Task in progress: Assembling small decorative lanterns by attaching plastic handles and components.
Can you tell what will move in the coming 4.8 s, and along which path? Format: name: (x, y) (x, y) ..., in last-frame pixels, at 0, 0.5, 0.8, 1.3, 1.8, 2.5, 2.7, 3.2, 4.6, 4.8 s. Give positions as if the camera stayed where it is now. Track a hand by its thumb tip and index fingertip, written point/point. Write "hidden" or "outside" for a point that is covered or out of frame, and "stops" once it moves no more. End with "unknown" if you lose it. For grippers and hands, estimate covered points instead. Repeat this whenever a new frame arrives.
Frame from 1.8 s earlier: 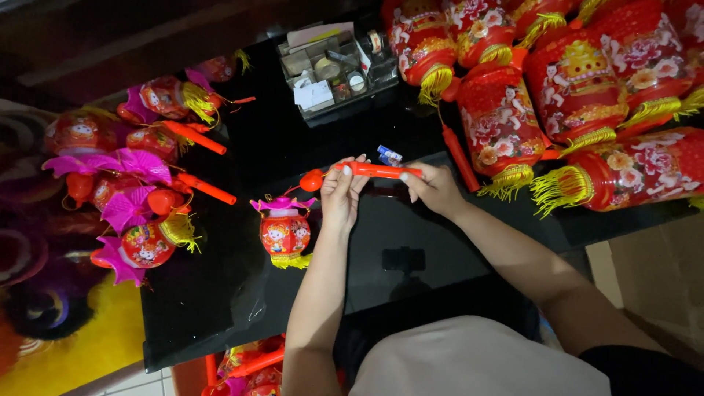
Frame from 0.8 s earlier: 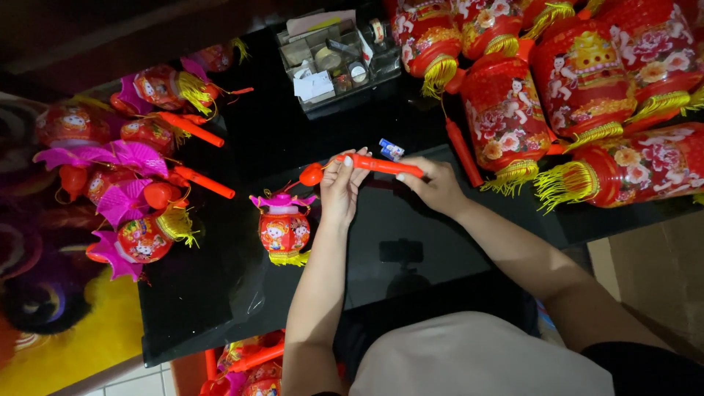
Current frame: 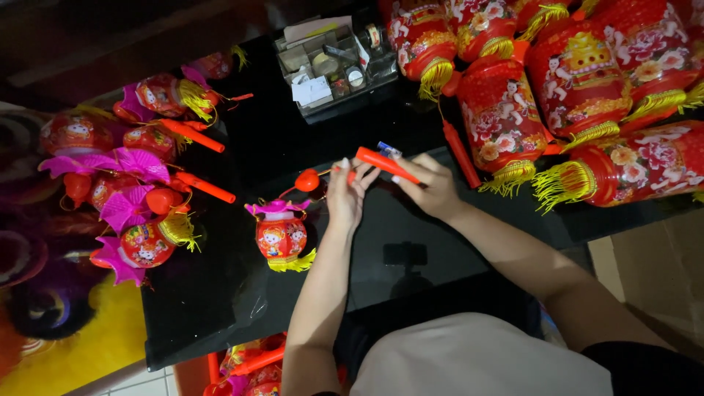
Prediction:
small red lantern with pink top and yellow tassel: (280, 236) (279, 236) (280, 236) (286, 230) (286, 228) (286, 227) (286, 227) (286, 227) (265, 238) (256, 248)
red plastic handle tube: (387, 165) (351, 174) (354, 177) (374, 195) (376, 195) (374, 194) (371, 194) (375, 198) (339, 192) (324, 200)
blue and white battery: (386, 155) (392, 157) (396, 157) (401, 159) (394, 155) (388, 163) hidden hidden hidden hidden
blue and white battery: (389, 148) (389, 148) (391, 147) (418, 152) (413, 169) (415, 161) (414, 161) (410, 162) (393, 182) (365, 186)
left hand: (347, 162)/(350, 165) (340, 161)/(336, 165) (348, 161)/(342, 166) (382, 188)/(366, 180) (387, 191)/(369, 182) (384, 186)/(366, 182) (384, 187)/(365, 182) (392, 195)/(370, 187) (344, 177)/(332, 185) (325, 187)/(316, 197)
right hand: (396, 177)/(394, 161) (378, 164)/(374, 138) (379, 159)/(376, 151) (396, 144)/(395, 143) (402, 142)/(396, 140) (391, 160)/(385, 156) (393, 165)/(384, 158) (395, 177)/(393, 159) (397, 164)/(405, 128) (377, 150)/(373, 134)

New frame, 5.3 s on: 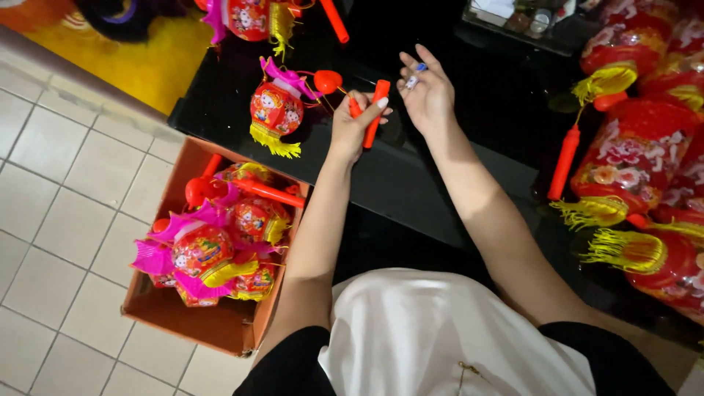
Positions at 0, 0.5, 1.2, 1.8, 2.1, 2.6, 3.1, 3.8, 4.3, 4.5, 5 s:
small red lantern with pink top and yellow tassel: (276, 108) (277, 110) (275, 114) (283, 110) (281, 111) (295, 102) (297, 101) (304, 91) (308, 89) stops
red plastic handle tube: (375, 113) (387, 117) (390, 94) (412, 88) (408, 88) (408, 76) (416, 87) (415, 91) (415, 93) (419, 98) (424, 106)
blue and white battery: (415, 76) (410, 73) (394, 60) hidden hidden hidden hidden hidden hidden hidden hidden
left hand: (384, 103)/(363, 110) (399, 112)/(372, 113) (394, 79)/(376, 97) (395, 54)/(399, 56) (395, 61)/(393, 50) (406, 64)/(402, 48) (404, 65)/(401, 49) (406, 65)/(407, 46) (408, 68)/(410, 48) stops
right hand: (413, 73)/(416, 46) (412, 67)/(414, 58) (387, 102)/(391, 72) (404, 94)/(410, 71) (407, 93)/(410, 75) (419, 84)/(414, 66) (409, 91)/(412, 79) (421, 79)/(407, 84) (414, 86)/(408, 83) (416, 86)/(414, 79) (421, 85)/(411, 81)

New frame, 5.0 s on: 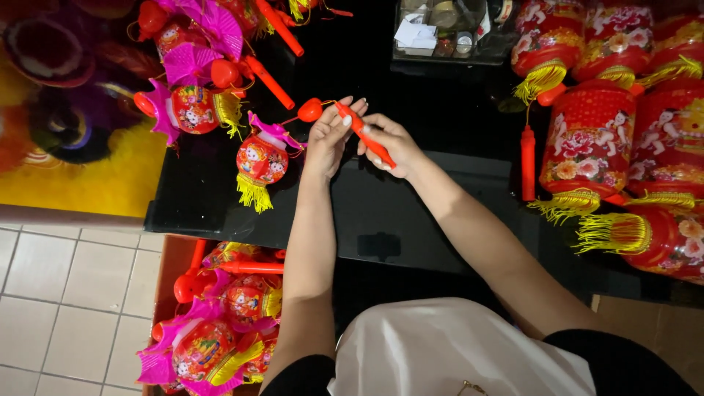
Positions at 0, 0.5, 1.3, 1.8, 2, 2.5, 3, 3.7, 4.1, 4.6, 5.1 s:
small red lantern with pink top and yellow tassel: (262, 160) (263, 156) (263, 152) (270, 142) (270, 138) (280, 129) (285, 127) (286, 126) (295, 124) (381, 142) (389, 126)
red plastic handle tube: (374, 145) (373, 145) (363, 135) (364, 133) (367, 135) (365, 132) (366, 132) (370, 138) (385, 120) (427, 111) (444, 134)
left hand: (351, 118)/(350, 96) (349, 116)/(350, 98) (347, 116)/(346, 95) (348, 117)/(350, 100) (347, 115)/(351, 94) (348, 117)/(353, 98) (350, 118)/(354, 104) (350, 122)/(354, 104) (283, 130)/(275, 123) (338, 104)/(378, 110) (376, 132)/(387, 109)
right hand: (366, 128)/(356, 125) (360, 129)/(359, 123) (363, 126)/(353, 135) (364, 117)/(356, 143) (366, 118)/(355, 140) (368, 112)/(358, 144) (372, 111)/(361, 143) (371, 111)/(375, 151) (382, 113)/(373, 120) (428, 82)/(401, 74) (451, 118)/(435, 125)

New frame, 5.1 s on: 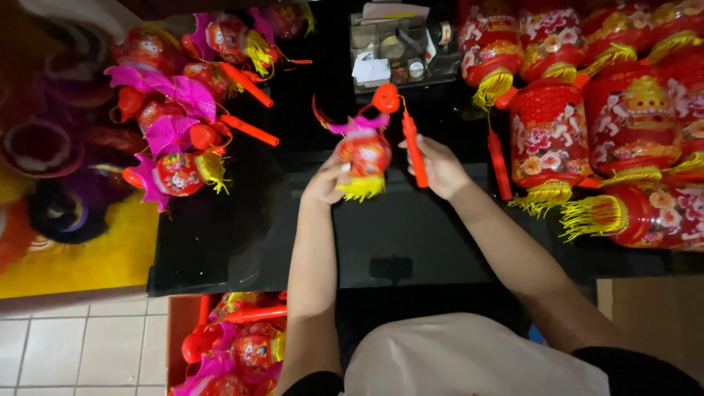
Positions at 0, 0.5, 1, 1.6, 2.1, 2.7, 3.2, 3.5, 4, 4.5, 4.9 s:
small red lantern with pink top and yellow tassel: (363, 154) (384, 173) (388, 172) (394, 157) (378, 167) (350, 174) (345, 175) (337, 169) (331, 163) stops
red plastic handle tube: (415, 152) (419, 158) (419, 162) (430, 172) (420, 167) (420, 164) (425, 162) (421, 164) (415, 145) stops
left hand: (351, 162)/(358, 139) (375, 167)/(382, 151) (401, 186)/(398, 162) (389, 175)/(381, 147) (393, 204)/(373, 148) (351, 167)/(319, 170) (413, 145)/(415, 142) (401, 142)/(412, 128) (388, 129)/(395, 122) (389, 132)/(394, 124) (384, 128)/(390, 122)
right hand: (418, 137)/(405, 145) (422, 140)/(405, 146) (410, 151)/(411, 146) (416, 172)/(421, 150) (410, 168)/(416, 157) (418, 147)/(403, 155) (421, 148)/(412, 154) (413, 154)/(404, 155) (417, 151)/(412, 143) (423, 141)/(427, 163) (431, 142)/(426, 138)

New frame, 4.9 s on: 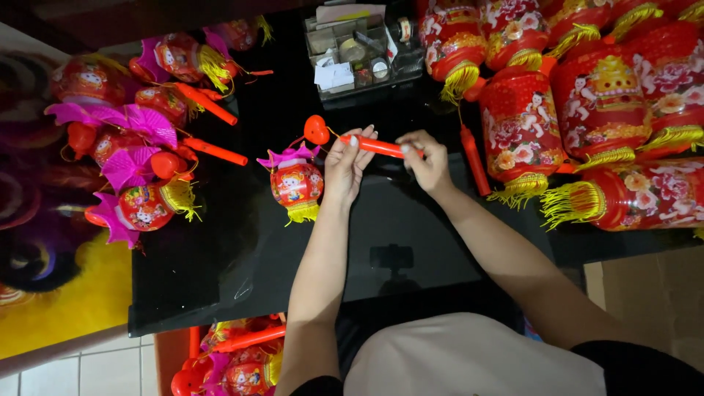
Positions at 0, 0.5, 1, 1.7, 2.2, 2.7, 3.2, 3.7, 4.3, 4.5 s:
red plastic handle tube: (385, 148) (389, 145) (389, 148) (389, 150) (393, 143) (388, 148) (387, 160) (389, 153) (381, 176) (391, 158)
blue and white battery: hidden hidden hidden hidden hidden hidden hidden hidden (358, 158) (378, 162)
left hand: (355, 137)/(361, 129) (356, 136)/(361, 130) (357, 137)/(362, 131) (354, 137)/(360, 132) (358, 139)/(362, 127) (353, 135)/(359, 136) (354, 137)/(357, 148) (349, 136)/(363, 131) (344, 137)/(360, 137) (369, 142)/(385, 151)
right hand: (405, 146)/(400, 142) (398, 149)/(406, 146) (396, 147)/(401, 157) (392, 155)/(399, 154) (401, 145)/(404, 150) (391, 156)/(399, 144) (387, 165)/(395, 154) (391, 160)/(395, 151) (379, 183)/(375, 170) (391, 158)/(392, 148)

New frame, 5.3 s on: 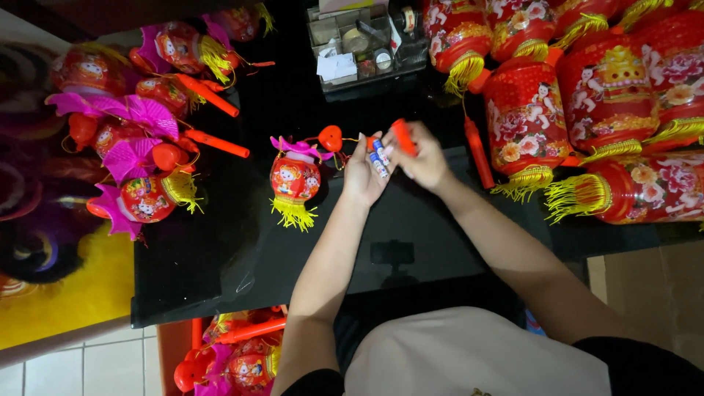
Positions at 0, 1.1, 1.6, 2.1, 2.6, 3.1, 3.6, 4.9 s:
small red lantern with pink top and yellow tassel: (295, 179) (286, 187) stops
red plastic handle tube: (404, 137) (392, 131) (414, 146) (388, 159) (391, 156) (389, 150) stops
blue and white battery: (377, 164) hidden (399, 137) (399, 137) (399, 137) (399, 137) (399, 137) hidden
blue and white battery: (381, 152) hidden (403, 126) stops
left hand: (363, 134)/(381, 134) (361, 130)/(371, 133) (368, 129)/(381, 131) (353, 127)/(364, 125) (356, 128)/(363, 125) (362, 131)/(363, 121) (361, 131)/(362, 122) (368, 135)/(365, 128)
right hand: (389, 150)/(396, 132) (392, 139)/(398, 120) (405, 145)/(405, 128) (382, 163)/(382, 160) (387, 162)/(392, 152) (394, 151)/(394, 156) (391, 154)/(391, 154) (387, 157)/(388, 137)

